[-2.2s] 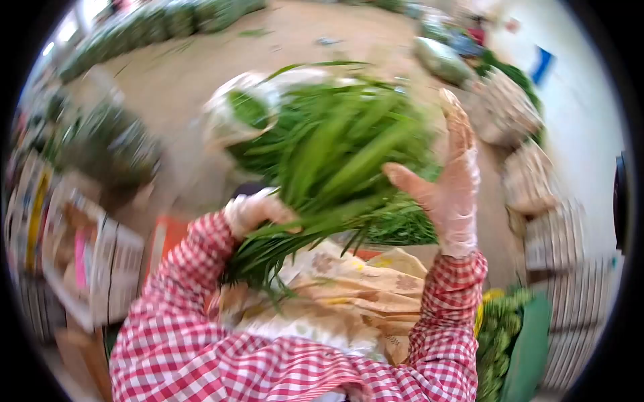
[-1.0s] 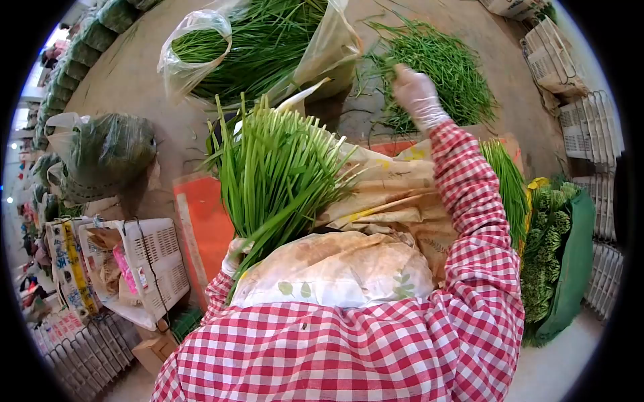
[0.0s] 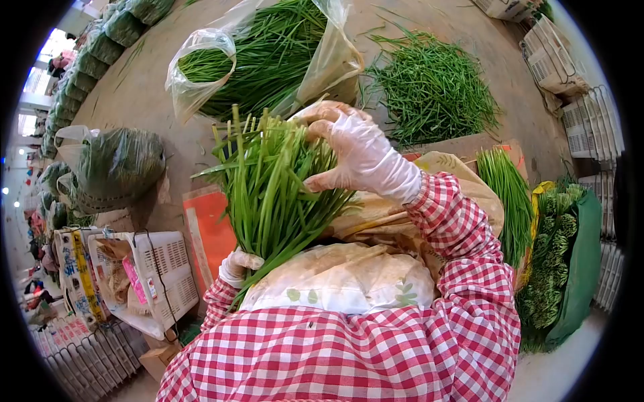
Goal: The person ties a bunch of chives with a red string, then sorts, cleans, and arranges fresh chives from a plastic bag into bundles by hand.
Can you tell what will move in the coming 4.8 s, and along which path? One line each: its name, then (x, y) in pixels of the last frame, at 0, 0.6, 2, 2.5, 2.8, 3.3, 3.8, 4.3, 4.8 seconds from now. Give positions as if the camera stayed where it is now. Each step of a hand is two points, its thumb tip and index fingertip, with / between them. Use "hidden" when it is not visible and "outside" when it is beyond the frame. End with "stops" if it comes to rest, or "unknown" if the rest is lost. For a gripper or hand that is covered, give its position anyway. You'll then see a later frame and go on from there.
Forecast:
bunch of green chives: (277, 189) (274, 185) (274, 184) (278, 184) (270, 180) (295, 188) (299, 188) (308, 186) (293, 184)
left hand: (251, 251)/(259, 233) (254, 252)/(260, 228) (256, 248)/(264, 224) (253, 242)/(260, 220) (243, 250)/(257, 224) (271, 253)/(272, 217) (288, 256)/(287, 210) (283, 251)/(284, 214) (259, 248)/(265, 254)
right hand: (311, 179)/(309, 137) (314, 164)/(308, 143) (336, 149)/(342, 163) (314, 152)/(318, 118) (317, 161)/(318, 143) (400, 84)/(408, 78) (325, 156)/(328, 137) (355, 115)/(360, 115) (345, 152)/(346, 142)

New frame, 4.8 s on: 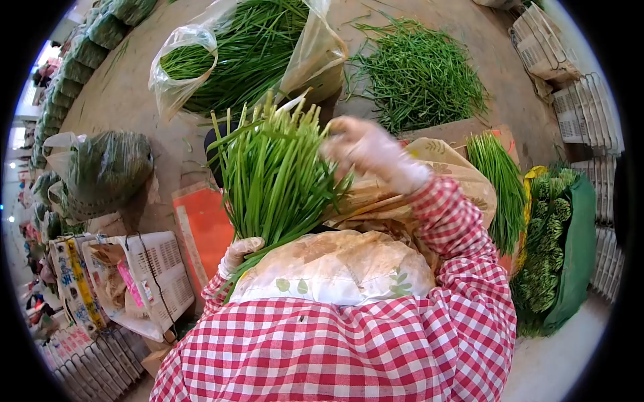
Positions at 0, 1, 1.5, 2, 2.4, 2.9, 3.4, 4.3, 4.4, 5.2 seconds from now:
bunch of green chives: (279, 176) (289, 178) (291, 189) (299, 182) (277, 178) (305, 151) (302, 167) (297, 174) (309, 183) (305, 177)
left hand: (248, 242)/(254, 249) (266, 232)/(274, 225) (273, 242)/(279, 226) (278, 248)/(275, 217) (269, 240)/(266, 211) (295, 230)/(270, 173) (224, 183)/(268, 171) (275, 249)/(284, 200) (291, 252)/(299, 202) (267, 214)/(288, 203)
right hand: (328, 141)/(330, 131) (378, 66)/(379, 45) (310, 160)/(305, 137) (319, 128)/(322, 125) (377, 119)/(389, 111) (321, 122)/(287, 135) (329, 136)/(302, 148) (383, 182)/(384, 145) (406, 169)/(400, 149) (366, 106)/(367, 92)

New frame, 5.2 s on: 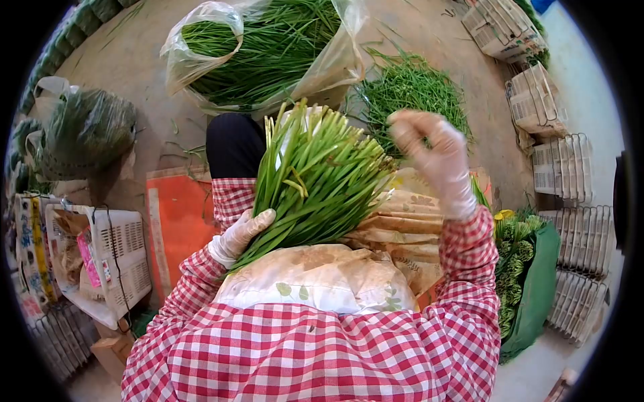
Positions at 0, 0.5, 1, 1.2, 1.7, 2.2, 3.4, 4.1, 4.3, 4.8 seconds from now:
bunch of green chives: (314, 183) (349, 213) (347, 224) (346, 239) (360, 248) (348, 230) (327, 180) (293, 174) stops
left hand: (270, 212)/(289, 205) (307, 255)/(317, 234) (302, 265)/(314, 227) (302, 270)/(319, 216) (306, 274)/(333, 229) (297, 271)/(321, 227) (274, 212)/(286, 211) (247, 203)/(267, 195) stops
right hand: (398, 131)/(399, 119) (431, 147)/(434, 137) (335, 123)/(339, 119) (317, 230)/(319, 185) (310, 146)/(332, 159) (172, 71)/(179, 77) (468, 65)/(450, 60) (359, 164)/(363, 153) (377, 139)/(380, 135) (330, 163)/(339, 129)

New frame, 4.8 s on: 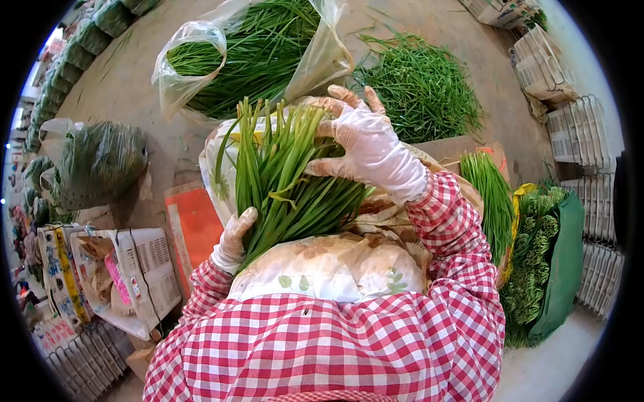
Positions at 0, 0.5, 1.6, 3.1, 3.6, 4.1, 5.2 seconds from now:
left hand: (247, 208)/(266, 200) (235, 210)/(262, 194) (262, 224)/(269, 211) (255, 220)/(263, 211) (264, 219)/(270, 206) (252, 222)/(262, 214) (247, 208)/(267, 200)
right hand: (312, 163)/(318, 128) (385, 93)/(387, 89) (349, 127)/(363, 101) (353, 112)/(350, 104) (319, 151)/(322, 118) (324, 141)/(325, 111) (381, 143)/(381, 112)

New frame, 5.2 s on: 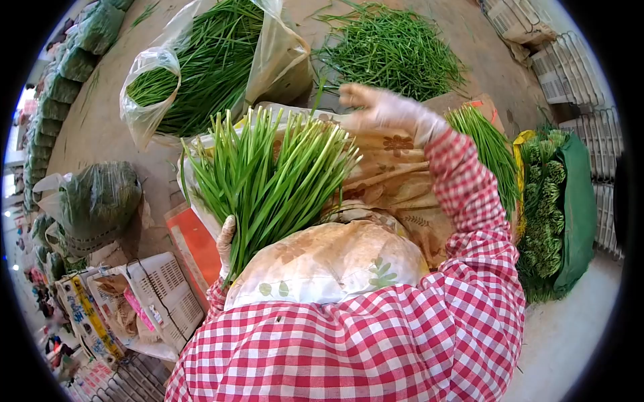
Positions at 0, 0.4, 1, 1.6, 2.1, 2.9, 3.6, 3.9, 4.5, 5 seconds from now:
bunch of green chives: (267, 179) (270, 175) (267, 177) (276, 176) (275, 179) (280, 178) (274, 181) (278, 177) (259, 183) (260, 187)
left hand: (227, 219)/(246, 207) (226, 218)/(245, 205) (223, 218)/(240, 204) (236, 226)/(252, 216) (236, 216)/(253, 206) (239, 215)/(258, 204) (249, 229)/(262, 216) (244, 216)/(259, 206) (223, 212)/(249, 199) (227, 215)/(250, 201)
right hand: (344, 123)/(342, 89) (365, 98)/(364, 92) (350, 188)/(342, 171) (333, 95)/(330, 104) (300, 119)/(297, 82) (266, 112)/(276, 91) (251, 125)/(247, 103) (295, 55)/(294, 49) (278, 147)/(275, 140) (253, 157)/(249, 131)

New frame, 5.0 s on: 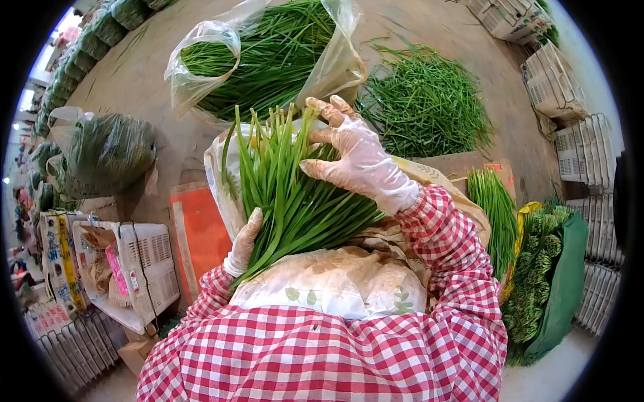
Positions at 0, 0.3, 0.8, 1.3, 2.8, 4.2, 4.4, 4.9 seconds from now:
bunch of green chives: (294, 193) (298, 193) (307, 188) (309, 188) (316, 190) (311, 197) (315, 191) (311, 189)
left hand: (254, 210)/(278, 204) (258, 207)/(282, 203) (260, 208)/(283, 204) (257, 202)/(281, 200) (276, 213)/(297, 214) (264, 200)/(288, 197) (259, 214)/(291, 206) (254, 210)/(277, 201)
right hand: (306, 165)/(308, 139) (312, 149)/(314, 138) (378, 82)/(384, 82) (362, 102)/(361, 105) (391, 102)/(390, 96) (296, 202)/(283, 199) (348, 95)/(333, 95) (443, 56)/(450, 57)

